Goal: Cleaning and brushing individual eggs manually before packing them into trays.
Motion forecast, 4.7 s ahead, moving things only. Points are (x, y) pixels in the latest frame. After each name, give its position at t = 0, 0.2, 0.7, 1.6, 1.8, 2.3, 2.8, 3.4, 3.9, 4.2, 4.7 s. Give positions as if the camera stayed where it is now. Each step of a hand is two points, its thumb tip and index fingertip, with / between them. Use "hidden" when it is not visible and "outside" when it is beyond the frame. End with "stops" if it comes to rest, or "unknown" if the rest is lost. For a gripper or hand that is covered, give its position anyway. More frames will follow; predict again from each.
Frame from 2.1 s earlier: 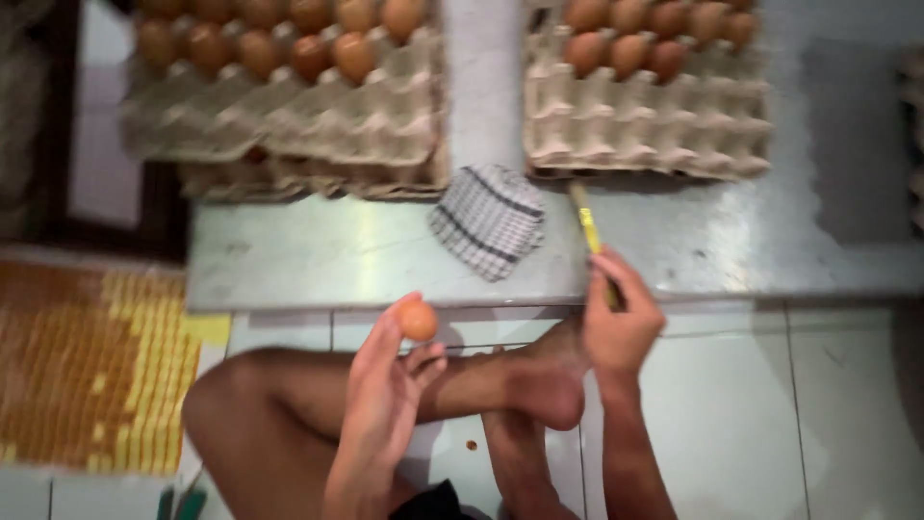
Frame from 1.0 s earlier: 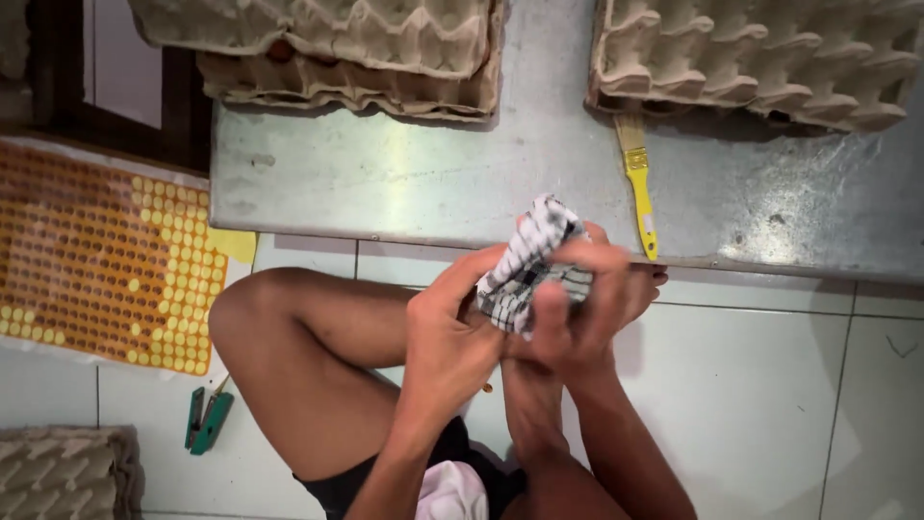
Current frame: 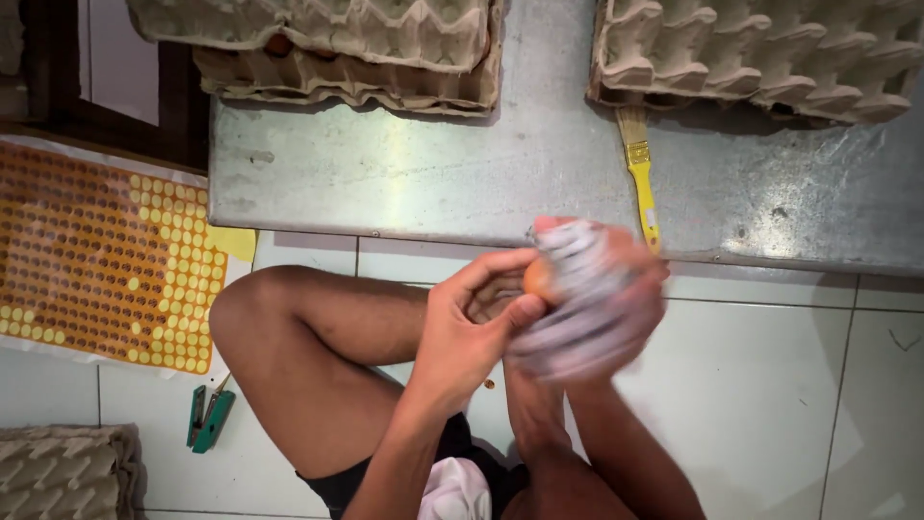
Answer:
brown egg: (540, 279) (542, 284) (547, 297) (535, 289) (532, 288) (488, 260) (558, 155) (553, 172) (563, 179) stops
yellow-handled brush: (641, 179) (641, 179) (641, 179) (641, 179) (641, 179) (641, 179) (641, 179) (704, 214) (685, 211) (688, 203) (694, 195)
checkered cloth: (585, 300) (592, 319) (614, 249) (573, 341) (610, 301) (562, 169) (557, 149) stops
left hand: (542, 317)/(545, 262) (538, 326)/(547, 285) (535, 328)/(523, 286) (551, 342)/(553, 273) (548, 328)/(550, 264) (473, 273)/(486, 211) (573, 190)/(559, 123) (569, 206)/(562, 152) (555, 219)/(570, 154) (556, 213)/(574, 153) (568, 206)/(566, 145)
right hand: (527, 307)/(605, 258) (570, 348)/(602, 300) (517, 308)/(586, 219) (604, 328)/(565, 295) (530, 321)/(649, 280) (600, 146)/(574, 133) (639, 206)/(679, 173) (721, 223)/(734, 210) (705, 199)/(724, 186) (709, 202)/(725, 184) (720, 188)/(728, 179)

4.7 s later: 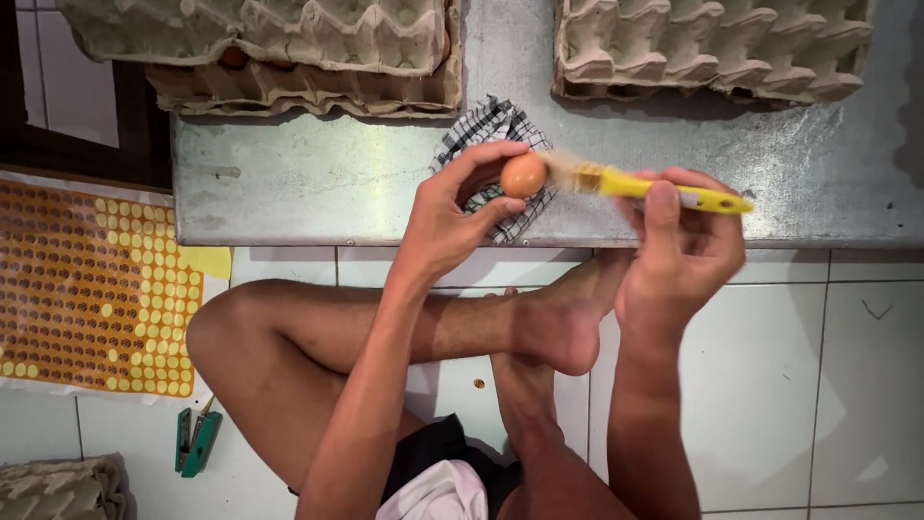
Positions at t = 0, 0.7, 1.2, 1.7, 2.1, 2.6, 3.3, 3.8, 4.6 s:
brown egg: (523, 175) (520, 176) (516, 169) (512, 177) (508, 186) (508, 189) (506, 180) (507, 164) (517, 178)
yellow-handled brush: (638, 186) (622, 188) (626, 194) (618, 196) (613, 206) (609, 219) (615, 200) (630, 182) (624, 188)
left hand: (528, 204)/(521, 144) (520, 203)/(521, 146) (517, 207)/(518, 140) (519, 220)/(508, 155) (520, 231)/(486, 179) (520, 231)/(482, 182) (517, 226)/(515, 144) (510, 207)/(509, 127) (520, 224)/(518, 148)
right hand: (669, 178)/(676, 170) (671, 186)/(673, 175) (668, 190)/(678, 176) (653, 194)/(660, 182) (654, 202)/(662, 183) (641, 208)/(654, 194) (646, 203)/(657, 185) (645, 198)/(660, 184) (671, 190)/(679, 171)

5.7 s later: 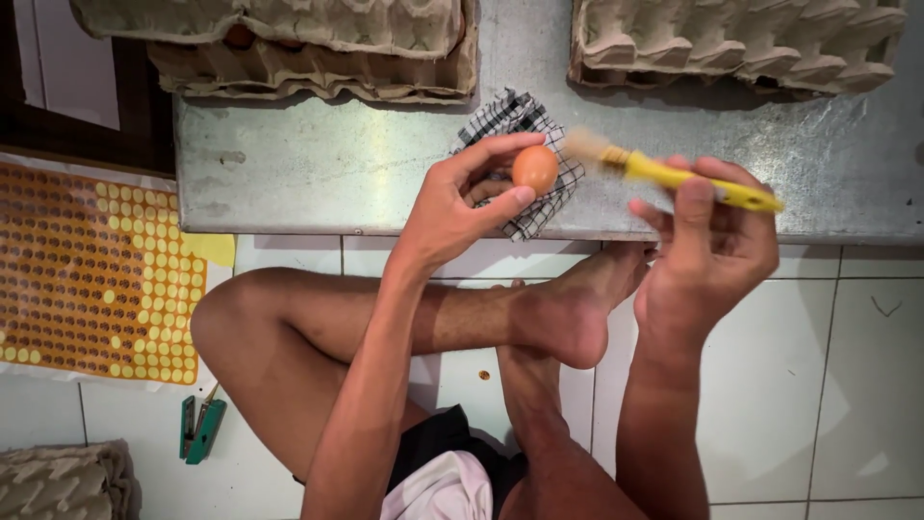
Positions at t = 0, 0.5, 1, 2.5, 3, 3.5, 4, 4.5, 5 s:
brown egg: (534, 170) (528, 175) (532, 174) (534, 175) (531, 172) (531, 171) (524, 166) (506, 112) hidden
yellow-handled brush: (664, 173) (668, 192) (678, 181) (658, 178) (638, 189) (665, 174) (644, 216) (669, 168) (696, 141)
left hand: (529, 198)/(540, 140) (520, 200)/(537, 139) (528, 200)/(539, 138) (525, 196)/(539, 131) (529, 211)/(537, 157) (530, 200)/(538, 136) (517, 193)/(526, 147) (497, 125)/(514, 90) outside
right hand: (696, 180)/(707, 165) (694, 181)/(700, 164) (703, 182)/(705, 161) (698, 182)/(706, 164) (688, 192)/(693, 173) (684, 197)/(698, 179) (677, 197)/(690, 185) (709, 160)/(719, 150) (698, 149)/(699, 144)

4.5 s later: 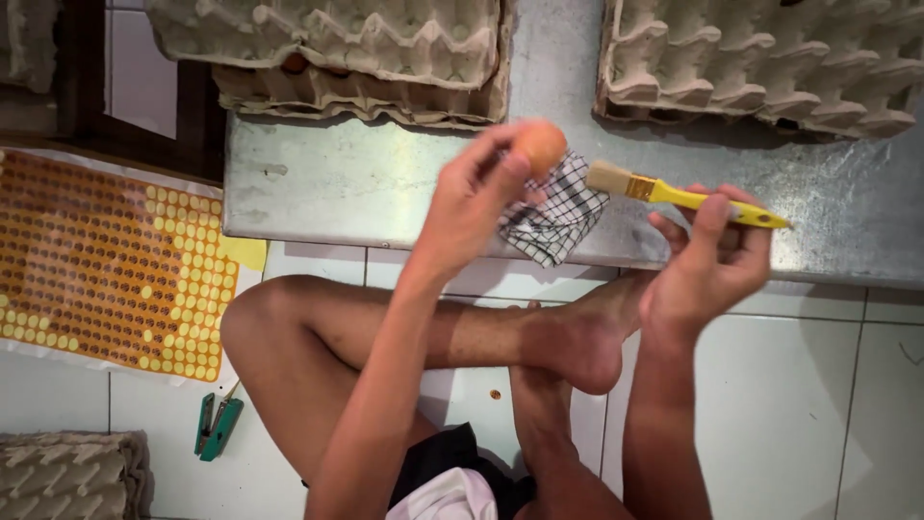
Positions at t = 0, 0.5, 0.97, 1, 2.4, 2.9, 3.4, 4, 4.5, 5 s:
brown egg: (539, 147) hidden hidden hidden outside stops
yellow-handled brush: (681, 198) (704, 177) (655, 204) (650, 206) (721, 294) stops
orange and yellow sticker sheet: (110, 266) (110, 266) (110, 266) (110, 266) (110, 266) (187, 203) (175, 294) (205, 265) (149, 296) (196, 296)
left hand: (524, 158)/(539, 127) outside outside outside (263, 287)/(172, 320) (261, 290)/(181, 328) (221, 384)/(187, 373) outside outside outside
right hand: (718, 197)/(728, 189) (708, 187)/(709, 183) (687, 164)/(689, 165) (683, 164)/(685, 164) unknown

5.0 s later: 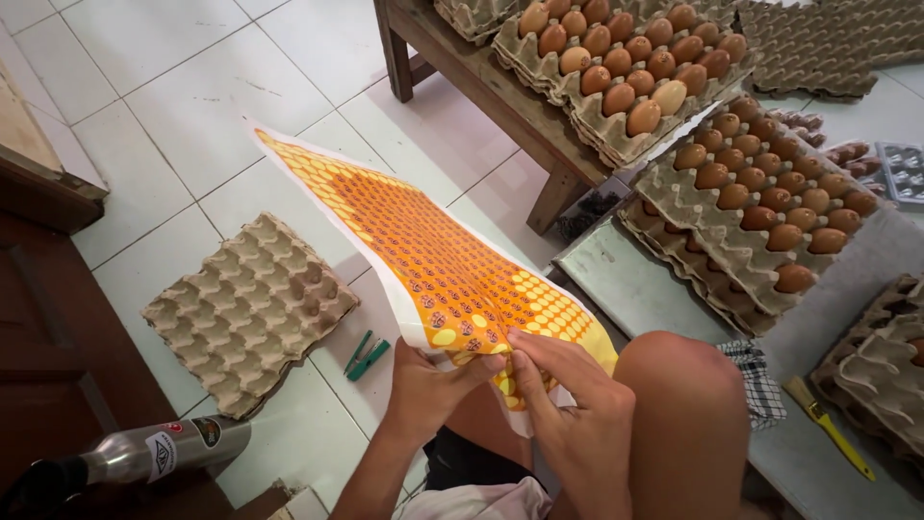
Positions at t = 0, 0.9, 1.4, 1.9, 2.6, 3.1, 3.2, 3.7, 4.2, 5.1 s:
orange and yellow sticker sheet: (440, 267) (431, 259) (406, 277) (388, 290) stops
small oval sticker: hidden (520, 345) (659, 423) (763, 427) (737, 414) (787, 366) (781, 344) (775, 329) (770, 313) (771, 316)
left hand: (496, 366)/(483, 332) (470, 359)/(460, 342) unknown
right hand: (514, 365)/(515, 342) (527, 357)/(525, 356) (689, 431)/(705, 408) (776, 438)/(786, 409) (747, 421)/(770, 394) (797, 371)/(799, 340) (790, 351)/(796, 326) (772, 324)/(787, 313) (773, 323)/(776, 321) (778, 335)/(781, 325)

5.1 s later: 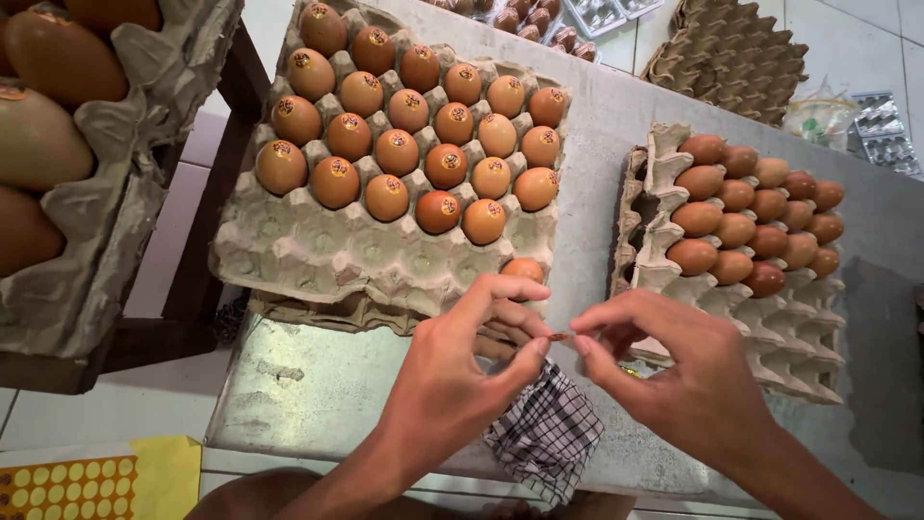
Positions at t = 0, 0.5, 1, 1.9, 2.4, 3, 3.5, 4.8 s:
small oval sticker: (560, 337) (556, 301) (535, 285) (536, 289) (544, 278) hidden hidden (515, 287)
left hand: (544, 355)/(543, 300) (537, 335)/(535, 278) (524, 313)/(520, 263) (519, 303)/(524, 284) (521, 307)/(541, 277) (533, 314)/(536, 288) (527, 310)/(532, 293) (502, 301)/(507, 287)
right hand: (586, 356)/(581, 334) (571, 316)/(565, 309) (551, 296)/(542, 295) (552, 305)/(539, 291) (550, 304)/(550, 285) (559, 333)/(559, 319) (551, 317)/(548, 302) (527, 301)/(519, 294)

